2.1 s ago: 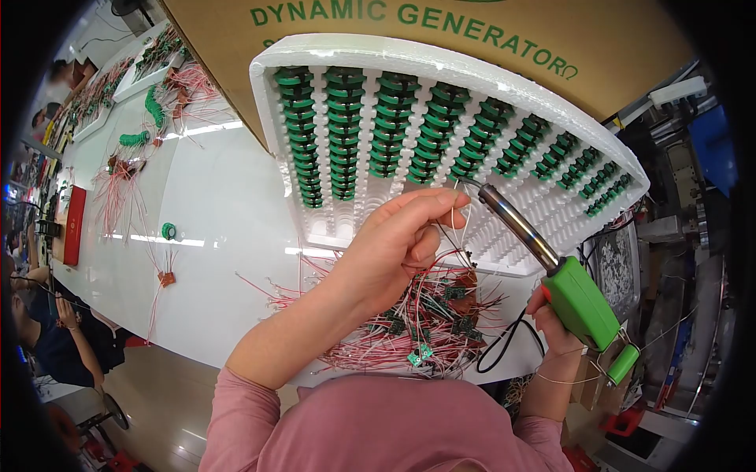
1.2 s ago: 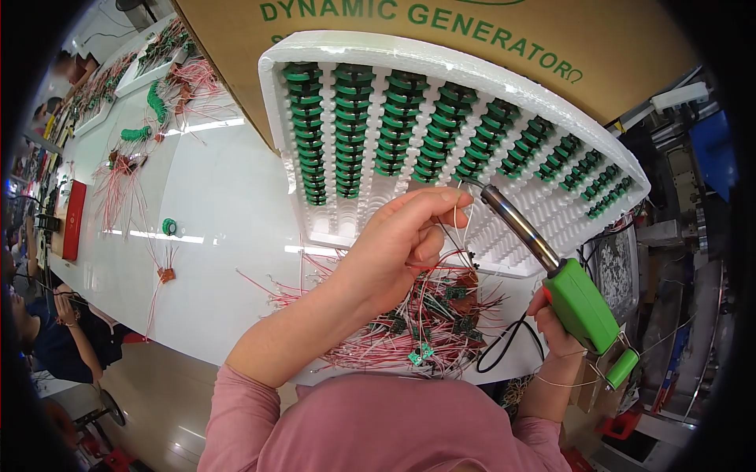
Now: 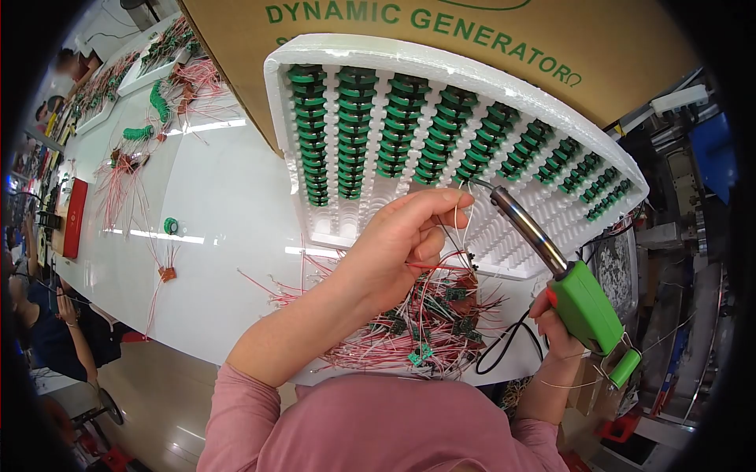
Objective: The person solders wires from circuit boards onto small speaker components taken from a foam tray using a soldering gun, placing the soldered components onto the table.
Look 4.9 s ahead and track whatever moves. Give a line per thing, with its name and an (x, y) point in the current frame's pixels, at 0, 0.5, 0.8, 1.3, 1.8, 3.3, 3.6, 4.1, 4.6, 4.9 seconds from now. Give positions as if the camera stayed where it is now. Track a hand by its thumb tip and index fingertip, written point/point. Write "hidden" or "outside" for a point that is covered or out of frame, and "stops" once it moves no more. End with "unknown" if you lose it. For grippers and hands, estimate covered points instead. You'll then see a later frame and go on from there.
green soldering gun: (578, 295) (578, 296) (580, 304) (595, 310) (592, 322) (612, 331) (609, 383) (606, 392) (600, 403) (595, 375)
small circuit board with red and white wires: (467, 260) (466, 260) (466, 259) (483, 256) (480, 264) hidden (168, 277) stops
small circuit board with red and white wires: hidden hidden hidden hidden hidden hidden hidden (401, 292) (411, 269) (497, 370)
small round green speaker: (464, 178) (464, 178) (464, 178) (473, 180) (469, 182) (171, 230) stops
left hand: (449, 197)/(465, 203) (449, 197)/(465, 203) (448, 198)/(465, 203) (456, 200)/(466, 207) (470, 203)/(470, 204) (175, 247)/(168, 240) (326, 297)/(325, 285) (366, 297)/(363, 288) (382, 290)/(383, 285) (458, 384)/(464, 376)
right hand: (530, 311)/(550, 291) (529, 311)/(550, 296) (537, 316)/(552, 299) (569, 336)/(561, 294) (557, 342)/(564, 306) (579, 350)/(580, 309) (572, 400)/(584, 358) (575, 404)/(585, 366) (566, 415)/(580, 371) (545, 384)/(548, 365)

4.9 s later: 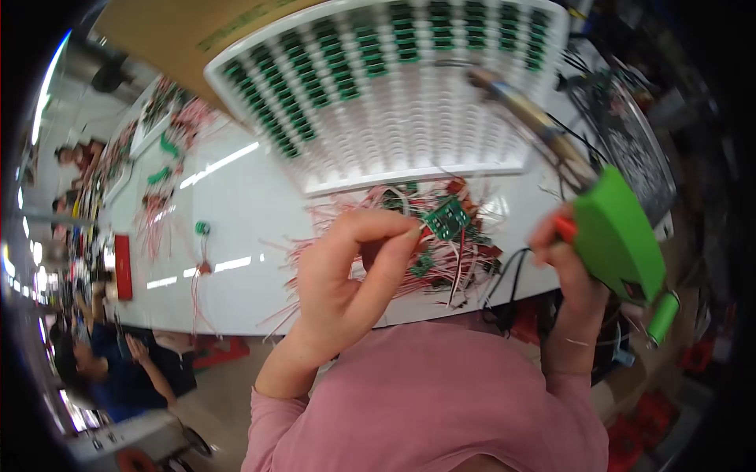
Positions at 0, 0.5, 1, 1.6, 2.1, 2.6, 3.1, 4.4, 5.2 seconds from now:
green soldering gun: (608, 218) (570, 205) (559, 237) (562, 233) (541, 195) (552, 185) (644, 197) (574, 142) (571, 133)
small circuit board with red and white wires: (446, 219) (511, 240) (497, 247) (486, 245) (443, 228) (392, 209) (337, 190) (384, 128) (369, 131)
left hand: (404, 243)/(404, 229) (479, 235)/(480, 233) (482, 232)/(484, 240) (470, 220)/(476, 212) (480, 251)/(484, 249) (479, 239)/(483, 233) (330, 195)/(332, 190) (370, 92)/(385, 97) (373, 92)/(385, 93)
right hand: (546, 247)/(538, 221) (520, 250)/(524, 212) (509, 255)/(518, 220) (501, 247)/(506, 218) (492, 232)/(492, 213) (500, 232)/(503, 214) (595, 223)/(584, 189) (529, 169)/(536, 142) (529, 164)/(522, 140)

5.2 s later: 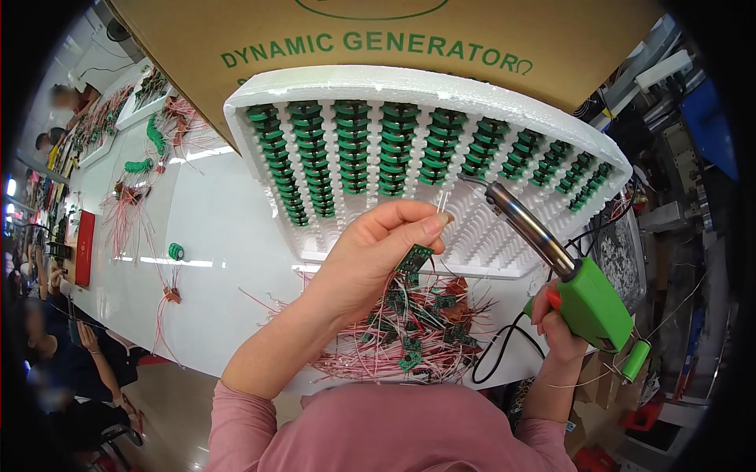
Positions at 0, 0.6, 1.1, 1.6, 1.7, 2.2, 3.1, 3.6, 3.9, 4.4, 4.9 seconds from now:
green soldering gun: (587, 293) (564, 326) (581, 327) (588, 316) (588, 319) (592, 310) (578, 282) stops
small circuit board with red and white wires: (415, 260) hidden hidden (479, 359) (477, 366) (472, 352) (460, 246) stops
left hand: (434, 219)/(441, 214) (496, 348)/(499, 340) (498, 349)/(504, 346) (488, 333)/(498, 323) (492, 337)/(499, 328) (478, 309)/(487, 303) (429, 199)/(434, 202) (430, 196)/(440, 201) stops
right hand: (541, 310)/(542, 282) (510, 345)/(534, 304) (504, 336)/(520, 323) (511, 312)/(524, 309) (510, 316)/(525, 311) (523, 313)/(530, 308) (530, 310)/(545, 277) (529, 308)/(546, 279) (526, 305)/(543, 279) (526, 304)/(545, 277) (528, 304)/(541, 274)

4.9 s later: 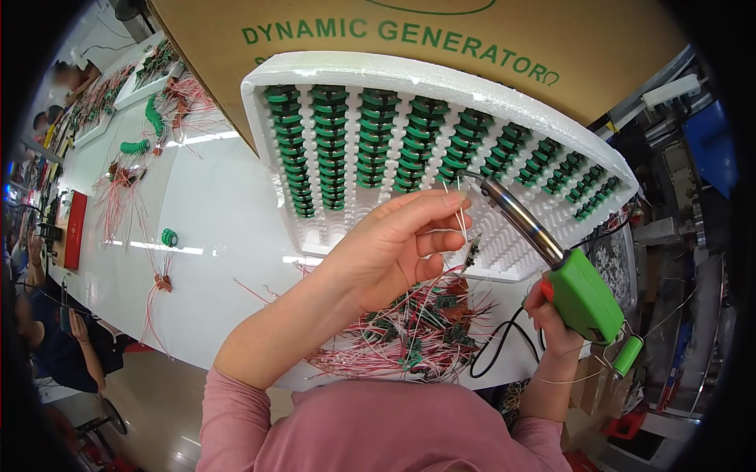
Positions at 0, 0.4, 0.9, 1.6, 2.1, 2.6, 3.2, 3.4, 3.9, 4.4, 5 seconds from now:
green soldering gun: (578, 284) (578, 283) (577, 283) (579, 283) (580, 285) (589, 294) (590, 299) (589, 300) (582, 294) (576, 286) (573, 283)
small circuit board with red and white wires: (472, 253) (473, 250) (473, 248) (473, 246) (473, 246) (472, 247) (465, 253) (435, 247) (449, 250) (440, 244) (438, 241)
right hand: (532, 308)/(545, 279) (536, 310)/(540, 276) (536, 308)/(541, 274) (538, 310)/(541, 275) (537, 314)/(541, 280) (549, 316)/(552, 278) (554, 316)/(550, 288) (538, 322)/(551, 287) (532, 308)/(553, 292) (531, 307)/(552, 285) (529, 305)/(548, 280)

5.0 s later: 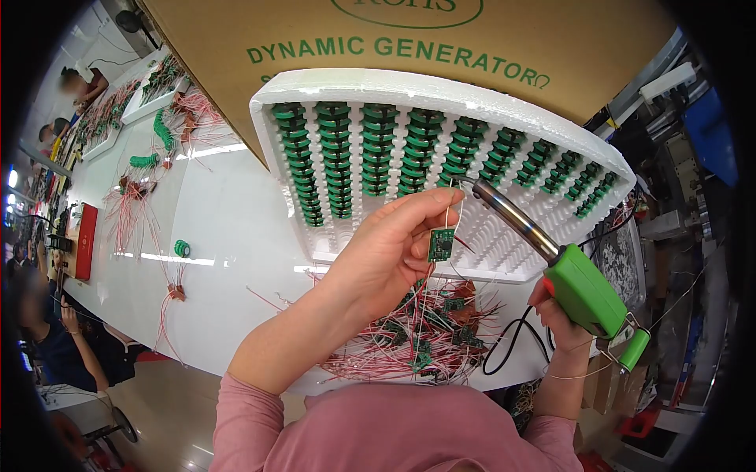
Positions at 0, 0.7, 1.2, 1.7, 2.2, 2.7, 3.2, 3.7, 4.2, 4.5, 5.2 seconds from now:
green soldering gun: (575, 280) (576, 279) (574, 281) (573, 281) (580, 285) (581, 287) (603, 296) (609, 304) (610, 303) (603, 304) (610, 338)
small circuit board with red and white wires: (441, 244) (441, 245) (440, 245) (441, 245) (441, 245) (441, 245) (448, 250) (427, 253) (227, 307) (172, 319) (179, 296)
small round green speaker: (452, 177) (452, 177) (452, 177) (452, 177) (452, 177) (452, 177) (462, 185) (461, 186) (350, 268) (167, 303) (178, 255)
left hand: (439, 197)/(454, 198) (440, 196)/(452, 199) (439, 197)/(452, 199) (438, 198)/(452, 199) (439, 196)/(452, 198) (440, 197)/(453, 199) (470, 212)/(470, 208) (459, 213)/(456, 212) (296, 289)/(319, 290) (165, 304)/(174, 301) (239, 303)/(232, 293)
right hand: (533, 303)/(551, 278) (533, 301)/(551, 279) (532, 303)/(551, 282) (531, 303)/(550, 282) (533, 305)/(553, 286) (533, 305)/(551, 284) (569, 322)/(560, 291) (581, 333)/(577, 291) (574, 326)/(567, 292) (574, 328)/(567, 289) (580, 361)/(578, 311)

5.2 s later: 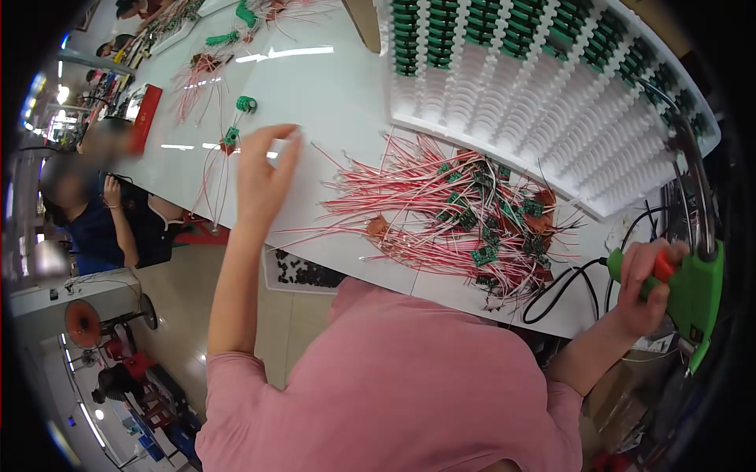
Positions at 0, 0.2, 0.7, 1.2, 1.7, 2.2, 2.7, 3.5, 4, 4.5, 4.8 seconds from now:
green soldering gun: (696, 283) (685, 315) (649, 348) (648, 352) (648, 313) (610, 311) (617, 299) (611, 267) (628, 263) (647, 269) (643, 264)
small circuit board with red and white wires: hidden hidden (466, 168) (488, 155) (592, 299) (566, 299) (571, 276) (547, 309) (549, 320) (561, 314) (554, 314)
left hand: (298, 144)/(294, 132) (374, 176)/(374, 167) (449, 168)/(441, 163) (462, 160)/(460, 152) (543, 288)/(574, 291) (581, 276)/(556, 303) (564, 263)/(564, 257) (554, 290)/(556, 275) (565, 291)/(568, 271) (564, 277)/(569, 268) (571, 277)/(572, 276)
right hand: (664, 301)/(669, 240) (648, 347)/(663, 270) (614, 365)/(604, 317) (604, 368)/(620, 311) (601, 327)/(616, 286) (573, 302)/(599, 270) (575, 288)/(601, 261) (560, 272)/(584, 237) (571, 263)/(578, 252) (587, 264)/(602, 250) (583, 262)/(596, 246)

